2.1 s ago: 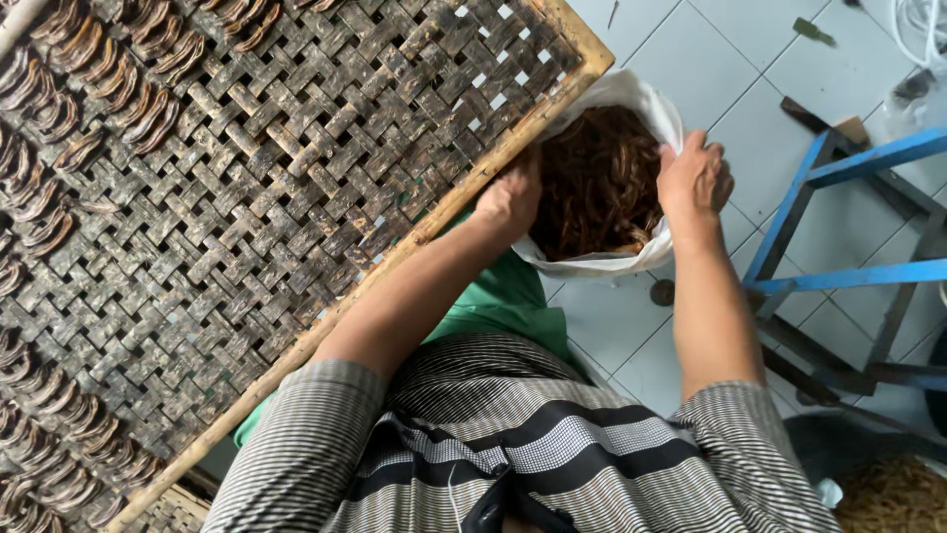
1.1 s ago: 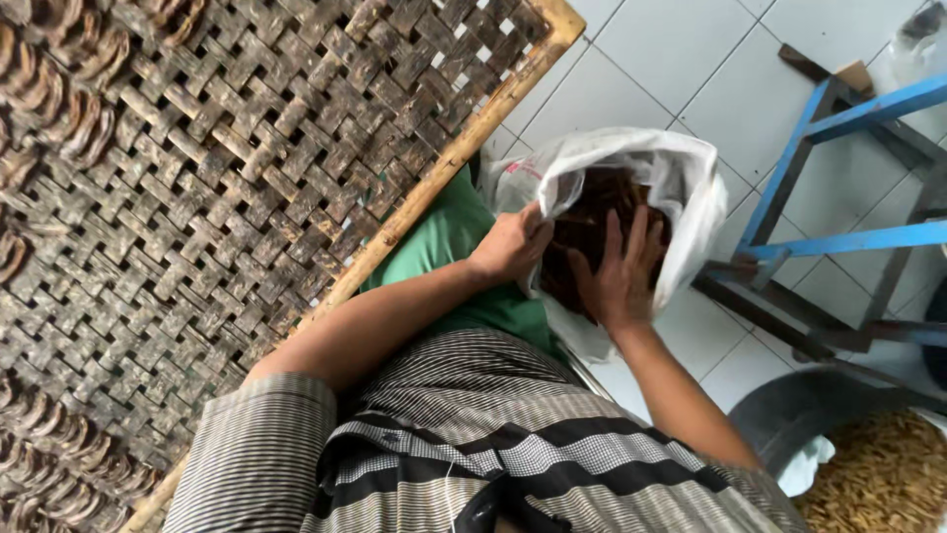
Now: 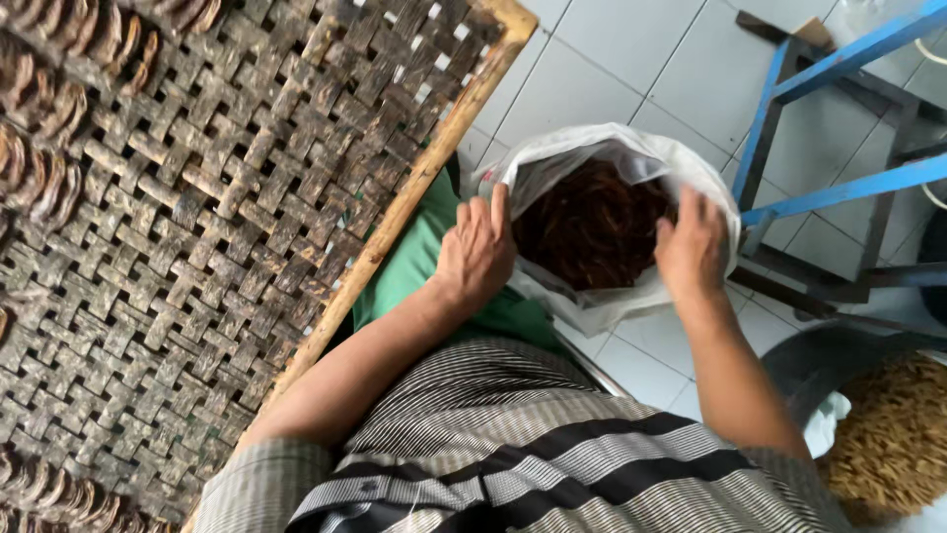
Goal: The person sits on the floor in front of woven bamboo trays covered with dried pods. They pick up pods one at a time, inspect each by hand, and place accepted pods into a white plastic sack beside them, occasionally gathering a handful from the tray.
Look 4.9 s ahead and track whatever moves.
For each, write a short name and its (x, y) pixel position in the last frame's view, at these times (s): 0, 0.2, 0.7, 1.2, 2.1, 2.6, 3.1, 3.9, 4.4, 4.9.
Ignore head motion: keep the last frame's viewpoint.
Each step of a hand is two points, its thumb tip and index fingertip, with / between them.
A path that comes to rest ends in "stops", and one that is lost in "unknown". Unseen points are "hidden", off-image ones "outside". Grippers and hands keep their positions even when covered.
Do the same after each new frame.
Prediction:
white plastic sack: (604, 225) (591, 222) (583, 228) (575, 218) (577, 217) (583, 215) (610, 198) (589, 181) stops
left hand: (500, 240)/(500, 184) (510, 231)/(544, 185) (494, 204)/(495, 184) (524, 281)/(522, 279) (518, 314)/(520, 311) (523, 307)/(537, 296) (516, 306)/(526, 294) (199, 387)/(169, 378) (210, 272)/(181, 253) (132, 249)/(66, 240)
right hand: (662, 228)/(682, 191) (641, 251)/(653, 218) (657, 258)/(669, 216) (652, 286)/(646, 285) (682, 256)/(625, 249) (600, 209)/(599, 197) (511, 219)/(513, 200) outside outside outside

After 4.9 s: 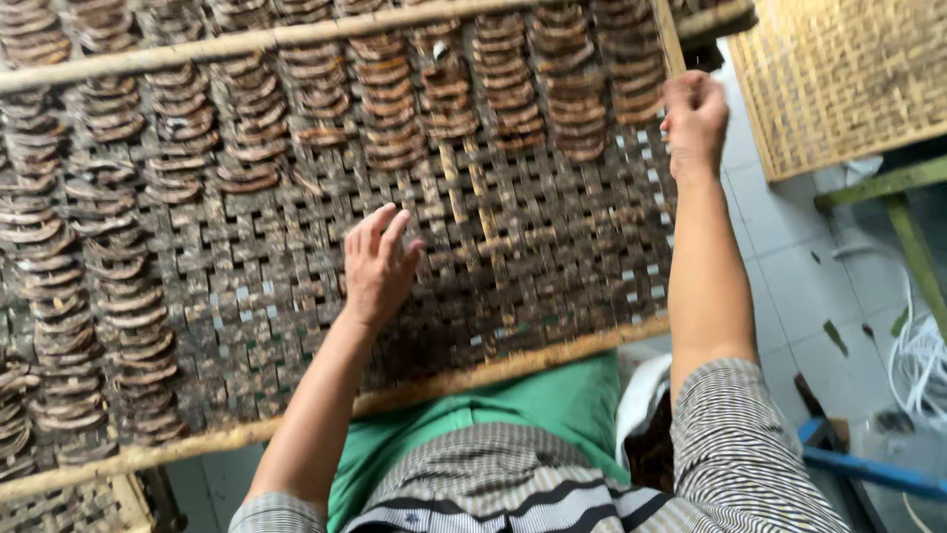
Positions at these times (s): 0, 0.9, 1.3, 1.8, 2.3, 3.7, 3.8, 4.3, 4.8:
bunch of dried brown pods: hidden hidden (622, 29) (617, 41) (687, 2) (541, 193) (525, 221) (499, 296) (600, 183)
left hand: (418, 245)/(403, 214) (429, 237)/(409, 202) (429, 238)/(410, 204) (427, 237)/(410, 204) (427, 238)/(410, 206) (496, 216)/(482, 185) (500, 230)/(492, 205) (463, 287)/(459, 283) (159, 465)/(113, 459)
right hand: (681, 70)/(679, 76) outside (624, 16)/(625, 2) (620, 38)/(618, 29) (671, 10)/outside (525, 206)/(534, 182) (511, 235)/(517, 209) (488, 314)/(474, 294) (579, 197)/(581, 177)

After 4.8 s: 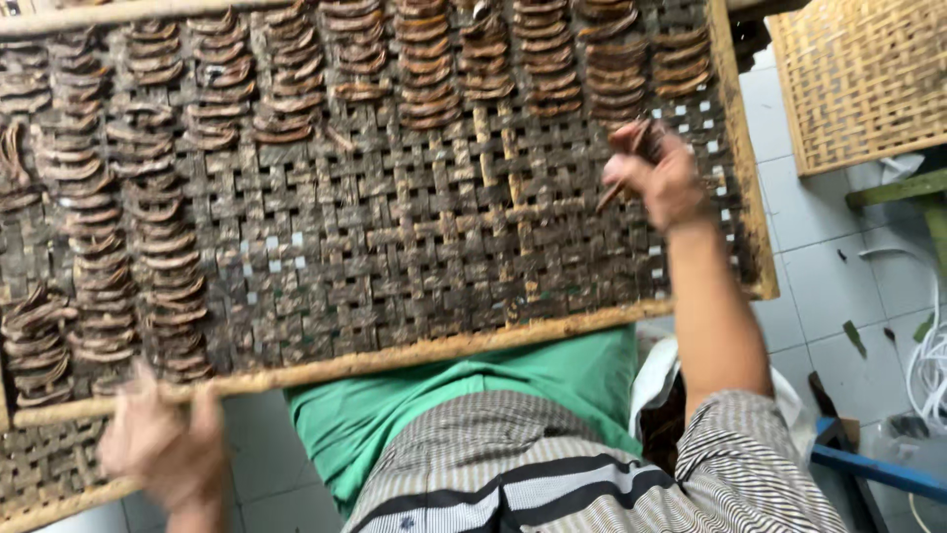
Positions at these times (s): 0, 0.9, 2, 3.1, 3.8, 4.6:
bunch of dried brown pods: (636, 148) (714, 21) (665, 80) (484, 236) (414, 211) (402, 217)
left hand: (193, 394)/(154, 382) (272, 361)/(228, 339) (372, 313)/(356, 290) (500, 219)/(501, 205) (390, 199)/(417, 179) (407, 220)/(414, 202)
right hand: (614, 162)/(617, 142) (711, 20)/(706, 6) (670, 81)/(659, 62) (532, 217)/(488, 209) (657, 88)/(661, 78) (710, 63)/(714, 60)

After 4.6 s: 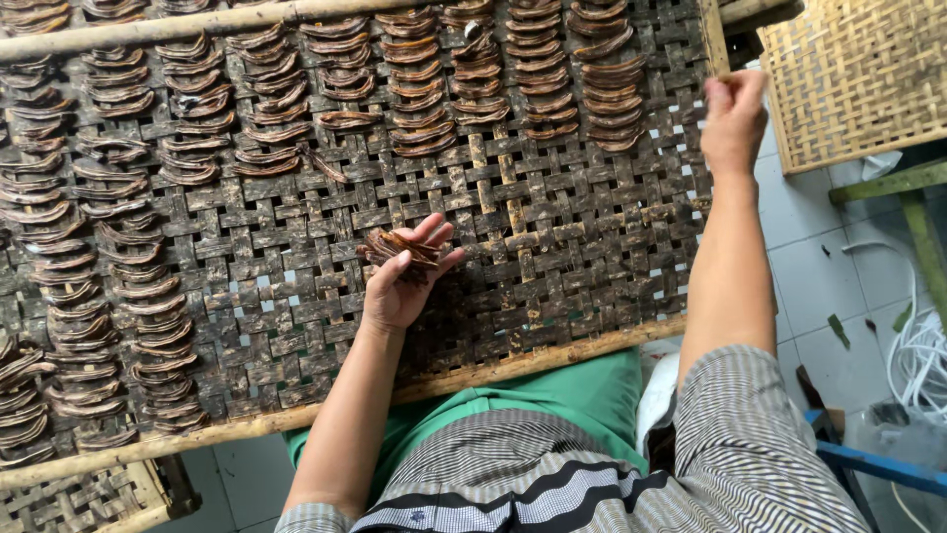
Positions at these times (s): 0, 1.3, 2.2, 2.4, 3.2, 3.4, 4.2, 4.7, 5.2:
bunch of dried brown pods: hidden (661, 51) outside (580, 4) outside (572, 23) (597, 115) (600, 137) (613, 154)
right hand: (710, 83)/(715, 80) outside/(669, 3) outside outside outside (564, 20)/(567, 3) (596, 92)/(599, 91) (594, 147)/(598, 121) (612, 156)/(616, 139)

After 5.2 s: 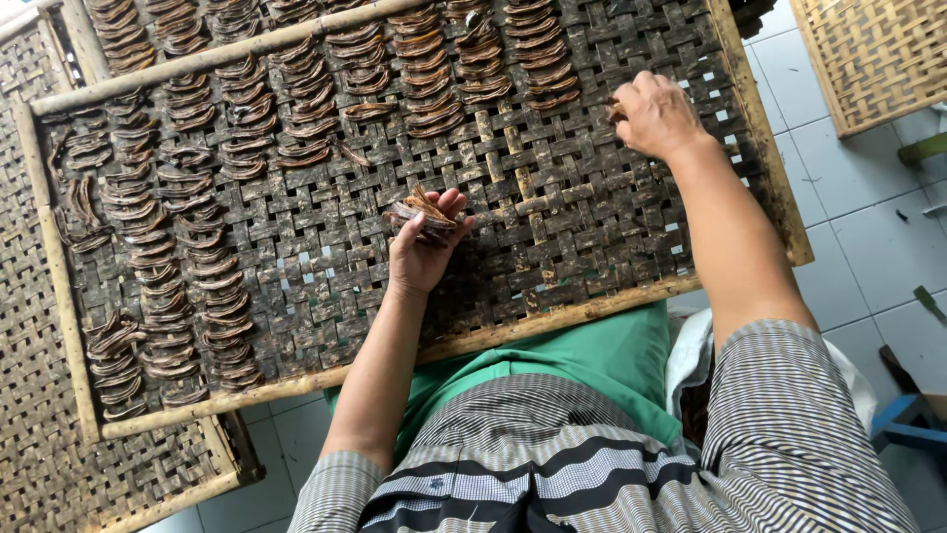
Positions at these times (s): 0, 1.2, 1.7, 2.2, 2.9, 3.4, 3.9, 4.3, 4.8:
bunch of dried brown pods: (425, 216) (738, 335) hidden hidden hidden hidden hidden hidden hidden
bunch of dried brown pods: (616, 111) (764, 334) hidden hidden hidden hidden hidden hidden hidden
bunch of dried brown pods: hidden hidden hidden hidden hidden (507, 198) outside outside outside
left hand: (419, 218)/(433, 195) (763, 351)/(752, 334) (715, 448)/(690, 380) (672, 346)/(682, 306) (401, 297)/(392, 274) (487, 231)/(464, 191) (439, 163)/(434, 139) stops
right hand: (616, 113)/(617, 96) (768, 334)/(743, 326) (771, 389)/(794, 374) (748, 408)/(767, 407) (628, 66)/(626, 69) (513, 169)/(510, 165) outside outside outside

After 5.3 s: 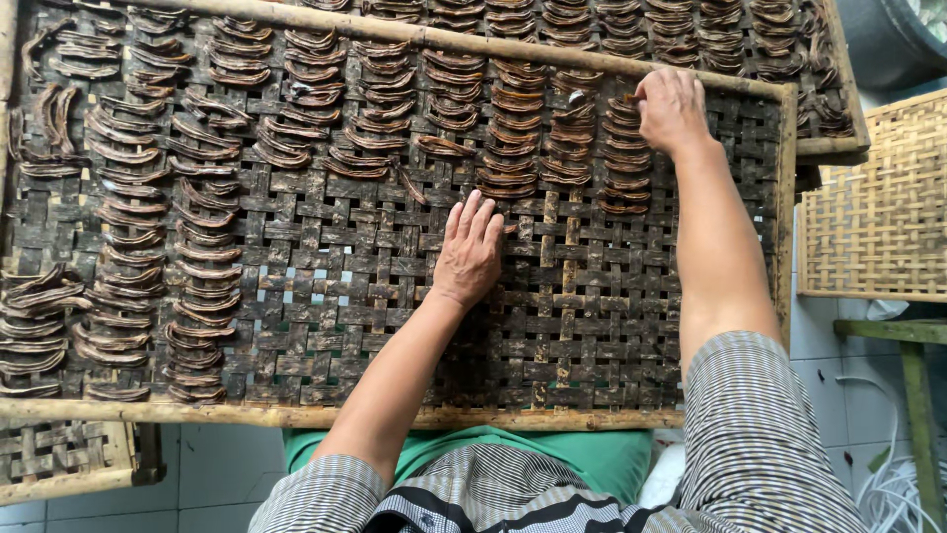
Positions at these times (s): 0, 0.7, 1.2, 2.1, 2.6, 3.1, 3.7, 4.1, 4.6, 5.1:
bunch of dried brown pods: (639, 101) (613, 115) (616, 119) (685, 123) (651, 142) (615, 160) (629, 168) (684, 162) (616, 195) (612, 203)
right hand: (632, 99)/(632, 86) (624, 110)/(614, 99) (613, 116)/(613, 108) (684, 102)/(684, 100) (654, 126)/(656, 121) (615, 157)/(615, 148) (621, 159)/(628, 148) (692, 139)/(686, 140) (631, 185)/(622, 175) (609, 191)/(613, 187)

